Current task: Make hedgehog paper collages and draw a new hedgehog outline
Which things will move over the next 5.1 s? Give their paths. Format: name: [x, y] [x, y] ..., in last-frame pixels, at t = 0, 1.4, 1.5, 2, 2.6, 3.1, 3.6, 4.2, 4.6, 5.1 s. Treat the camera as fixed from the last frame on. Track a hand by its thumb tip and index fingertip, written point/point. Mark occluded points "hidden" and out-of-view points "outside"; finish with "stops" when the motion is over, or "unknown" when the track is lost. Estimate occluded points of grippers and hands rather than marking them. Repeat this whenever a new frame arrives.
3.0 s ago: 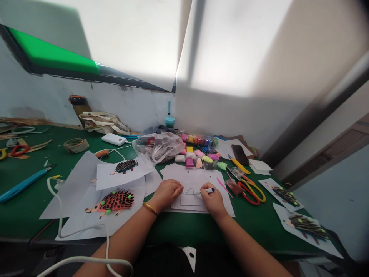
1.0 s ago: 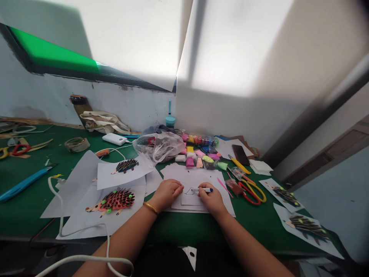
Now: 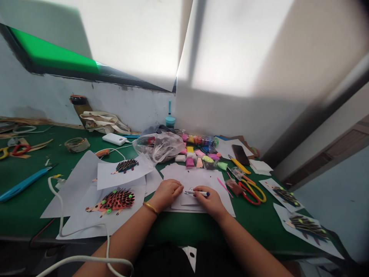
white marker with blue end: [198, 193] [197, 192] [198, 192] [205, 188] [208, 184] [200, 191] stops
right hand: [196, 192]/[193, 191] [194, 190]/[192, 191] [195, 189]/[193, 191] [201, 184]/[200, 185] [204, 181]/[204, 183] [196, 189]/[196, 192] stops

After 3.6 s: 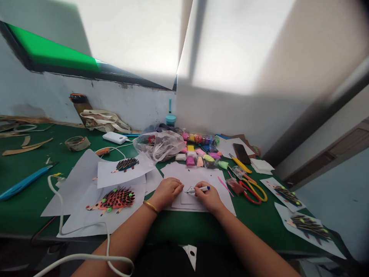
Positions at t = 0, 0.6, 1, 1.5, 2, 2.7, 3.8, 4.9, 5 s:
right hand: [196, 188]/[195, 191] [197, 188]/[196, 191] [196, 188]/[195, 191] [196, 188]/[195, 191] [197, 188]/[196, 191] [197, 188]/[196, 191] [204, 186]/[201, 190] stops

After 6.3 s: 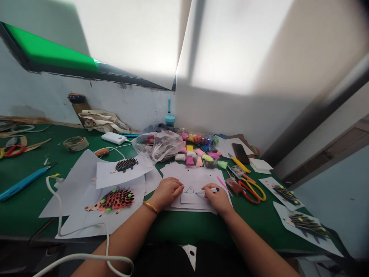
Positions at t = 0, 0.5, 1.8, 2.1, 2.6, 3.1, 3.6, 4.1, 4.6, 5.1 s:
white marker with blue end: [208, 191] [215, 191] [203, 185] [203, 186] [205, 185] [211, 183] [217, 185] [222, 190] stops
right hand: [206, 189]/[202, 191] [213, 188]/[210, 191] [200, 183]/[198, 184] [200, 184]/[198, 184] [202, 183]/[200, 183] [209, 181]/[207, 181] [215, 183]/[214, 184] [220, 188]/[217, 190] [220, 189]/[217, 192] [221, 187]/[218, 189]

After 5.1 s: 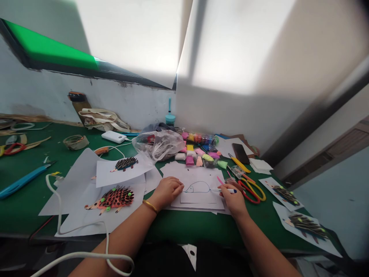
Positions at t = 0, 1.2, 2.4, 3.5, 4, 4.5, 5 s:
white marker with blue end: [223, 191] [212, 195] [211, 195] [211, 196] [211, 196] stops
right hand: [221, 187]/[218, 189] [209, 192]/[206, 193] [208, 193]/[205, 194] [208, 193]/[205, 195] [209, 193]/[206, 194] stops

